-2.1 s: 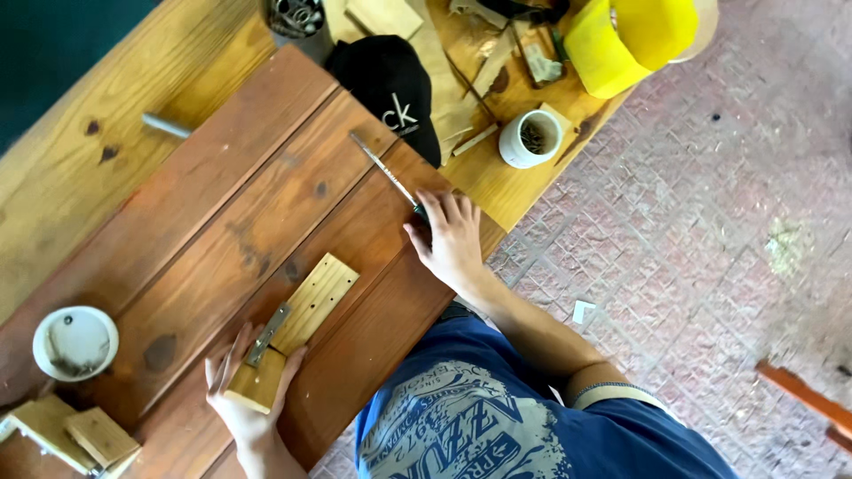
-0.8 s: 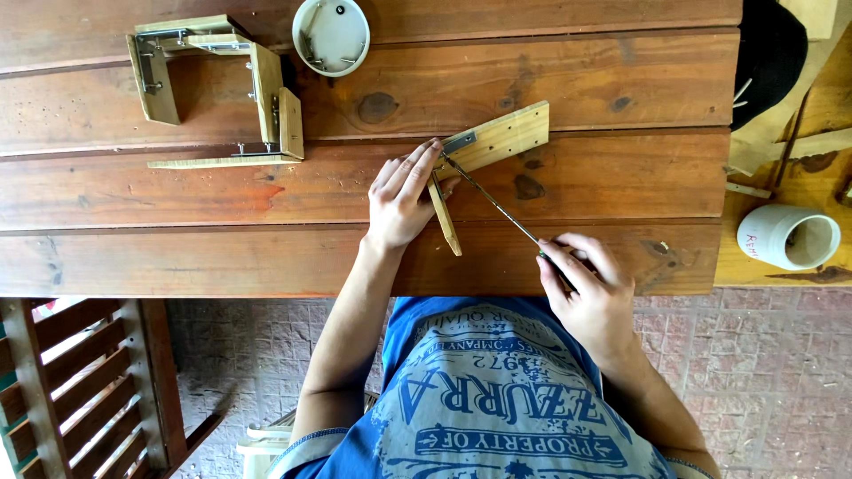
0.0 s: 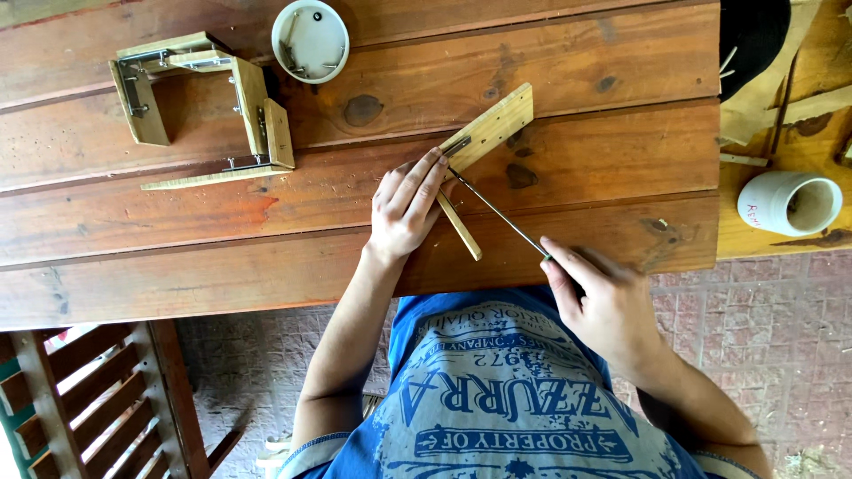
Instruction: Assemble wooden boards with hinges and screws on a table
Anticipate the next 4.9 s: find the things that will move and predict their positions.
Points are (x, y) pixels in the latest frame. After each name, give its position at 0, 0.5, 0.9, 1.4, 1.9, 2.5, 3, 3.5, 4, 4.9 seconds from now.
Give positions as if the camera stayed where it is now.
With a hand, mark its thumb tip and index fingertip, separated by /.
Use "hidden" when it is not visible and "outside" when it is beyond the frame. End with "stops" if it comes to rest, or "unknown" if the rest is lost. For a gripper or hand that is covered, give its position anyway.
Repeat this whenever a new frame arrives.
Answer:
left hand: (448, 179)/(447, 160) (460, 199)/(454, 152) (461, 213)/(454, 153) (460, 169)/(451, 145) (456, 167)/(461, 147) (467, 162)/(464, 146) (463, 166)/(464, 148) (462, 158)/(463, 141) (451, 164)/(461, 133) (446, 175)/(454, 150)

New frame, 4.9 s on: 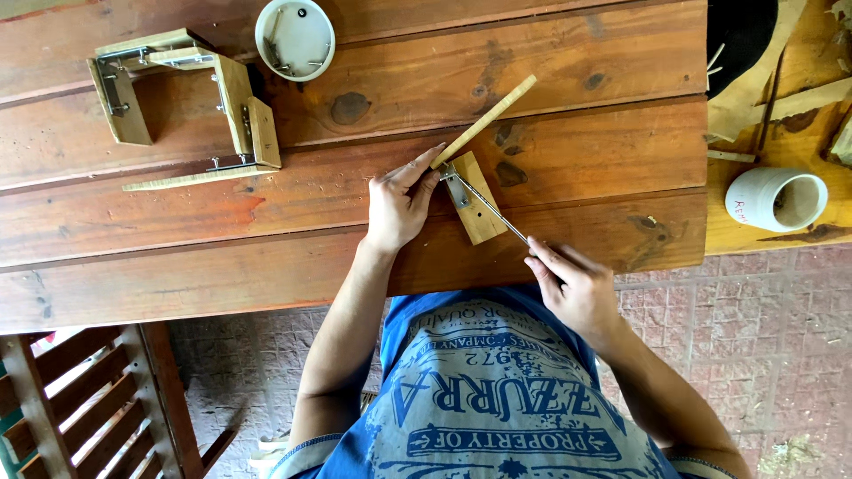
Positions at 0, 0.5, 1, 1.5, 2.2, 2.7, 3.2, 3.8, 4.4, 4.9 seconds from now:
screwdriver with black and green handle: (510, 226) (508, 227) (516, 226) (518, 220) (520, 226) (528, 184) (531, 173) (505, 186) (442, 152) (430, 158)
left hand: (435, 172)/(442, 147) (438, 172)/(443, 149) (439, 172)/(441, 148) (437, 171)/(439, 146) (441, 171)/(444, 146) (441, 174)/(443, 148) (436, 174)/(442, 150) (437, 176)/(442, 147) (414, 177)/(436, 147) (420, 170)/(441, 145)
right hand: (531, 258)/(523, 246) (531, 255)/(520, 243) (531, 258)/(543, 243) (545, 243)/(538, 236) (552, 236)/(537, 239) (494, 243)/(536, 211) (496, 243)/(530, 225) (482, 248)/(507, 235) (435, 214)/(467, 199) (449, 206)/(462, 198)

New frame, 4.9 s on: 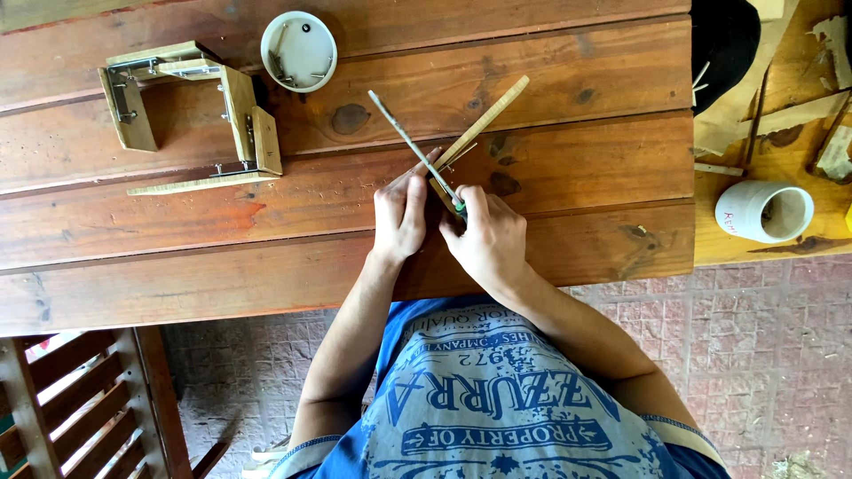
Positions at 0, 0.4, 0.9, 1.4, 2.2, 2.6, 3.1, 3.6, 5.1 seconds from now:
screwdriver with black and green handle: (427, 165) (423, 171) (430, 165) (503, 188) (518, 230) (520, 231) (514, 227) (511, 225) (518, 229)
left hand: (417, 176)/(438, 152) (439, 178)/(441, 154) (446, 173)/(443, 154) (444, 169)/(444, 150) (443, 169)/(443, 150) (445, 171)/(444, 153) (445, 167)/(444, 150) (443, 172)/(443, 153) (437, 170)/(438, 151)
right hand: (445, 211)/(458, 203) (451, 215)/(460, 202) (442, 210)/(465, 198) (519, 225)/(524, 213) (537, 257)/(532, 243) (542, 255)/(535, 243) (538, 251)/(532, 245) (537, 255)/(526, 240) (536, 267)/(536, 249)

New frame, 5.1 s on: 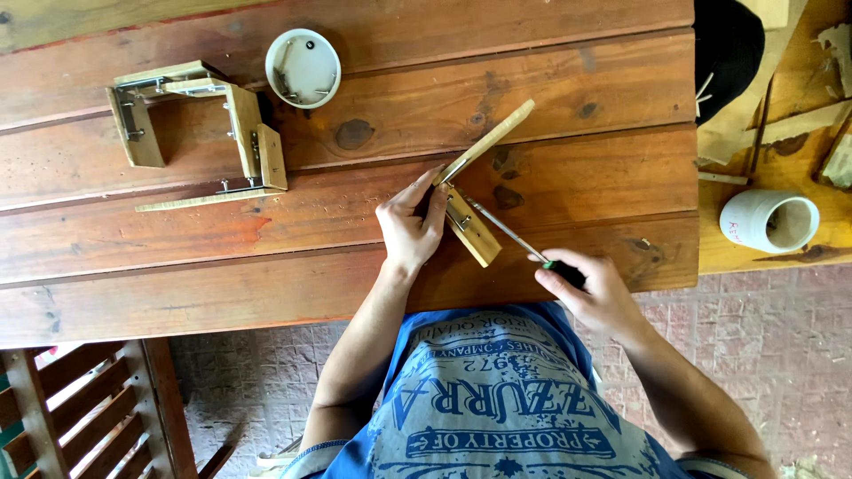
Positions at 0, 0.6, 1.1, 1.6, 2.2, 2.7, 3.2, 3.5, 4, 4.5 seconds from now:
screwdriver with black and green handle: (522, 243) (460, 106) (411, 151) (447, 118) (450, 108) (577, 133) (646, 170) (638, 171) (627, 168) (627, 168)
two wooden boards joined by a metal hinge: (461, 176) (469, 185) (472, 176) (465, 179) (456, 178) (446, 173) (500, 192) (492, 197) (406, 191) (386, 199)
left hand: (441, 187)/(442, 168) (440, 194)/(445, 171) (438, 189)/(443, 170) (447, 187)/(447, 172) (444, 170)/(449, 157) (422, 167)/(429, 175) (481, 180)/(483, 194) (479, 179)/(480, 196) (387, 189)/(392, 187) (366, 193)/(373, 186)
right hand: (540, 283)/(540, 264) (450, 175)/(477, 144) (438, 185)/(443, 172) (467, 161)/(473, 151) (464, 154)/(474, 138) (580, 181)/(589, 170) (628, 205)/(649, 196) (624, 211)/(643, 198) (572, 173)/(586, 148) (328, 92)/(322, 91)

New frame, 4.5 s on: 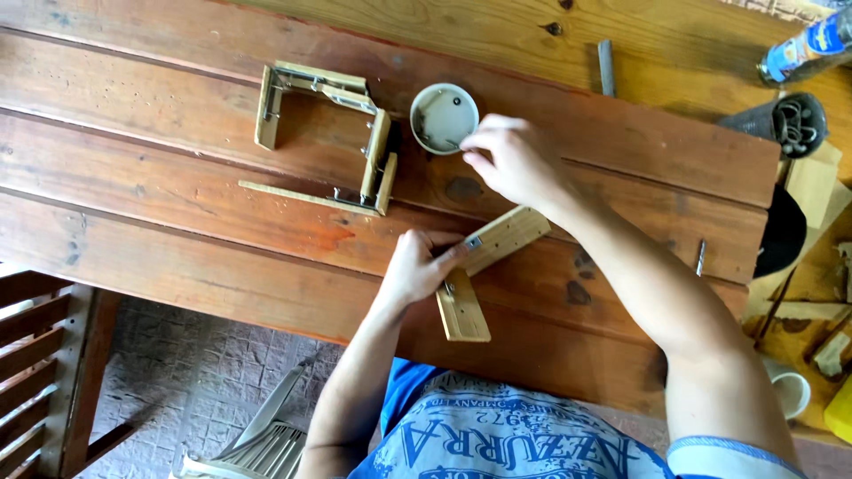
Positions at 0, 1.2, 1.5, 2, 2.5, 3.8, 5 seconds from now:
screwdriver with black and green handle: (699, 273) (699, 273) (699, 273) (699, 273) (699, 273) (700, 314) (590, 330)
two wooden boards joined by a metal hinge: (478, 261) (477, 258) (514, 277) (554, 295) (574, 297) (598, 288) (540, 263)
small metal screw: hidden hidden (531, 274) (562, 293) (572, 296) (595, 279) (545, 256)
left hand: (463, 249)/(467, 243) (464, 247)/(469, 241) (504, 264)/(509, 257) (538, 289)/(545, 275) (557, 296)/(566, 283) (583, 281)/(592, 270) (529, 256)/(537, 242)
right hand: (469, 152)/(462, 149) (513, 236)/(513, 235) (537, 273)/(539, 276) (568, 296)/(565, 302) (579, 286)/(583, 286) (697, 351)/(716, 346) (602, 362)/(603, 352)

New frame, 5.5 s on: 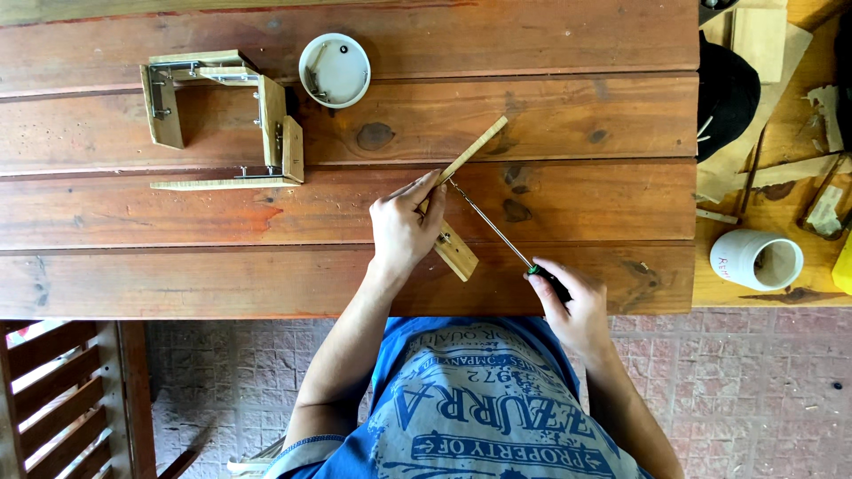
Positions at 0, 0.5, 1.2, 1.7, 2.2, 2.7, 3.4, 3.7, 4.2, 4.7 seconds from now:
screwdriver with black and green handle: (514, 249) (509, 246) (514, 244) (512, 243) (511, 243) (511, 245) (546, 256) (644, 212) (672, 197) (662, 206)
two wooden boards joined by a metal hinge: (451, 192) (451, 188) (447, 188) (447, 188) (447, 190) (448, 190) (462, 194) (521, 207) (538, 212) (515, 217)
small metal screw: (453, 184) (452, 182) (451, 181) (450, 181) (447, 180) (448, 182) (494, 192) (514, 196) (548, 203) hidden
left hand: (439, 188)/(441, 171) (442, 189)/(444, 173) (439, 188)/(440, 174) (439, 188)/(439, 174) (439, 190)/(439, 174) (439, 188)/(441, 174) (447, 188)/(452, 172) (508, 196)/(514, 183) (532, 205)/(538, 195) (498, 234)/(465, 197)
right hand: (529, 275)/(527, 263) (530, 274)/(517, 255) (532, 274)/(529, 260) (535, 274)/(525, 256) (539, 273)/(525, 256) (536, 272)/(522, 262) (556, 292)/(553, 272) (638, 249)/(648, 233) (620, 229)/(654, 198) (556, 194)/(537, 187)

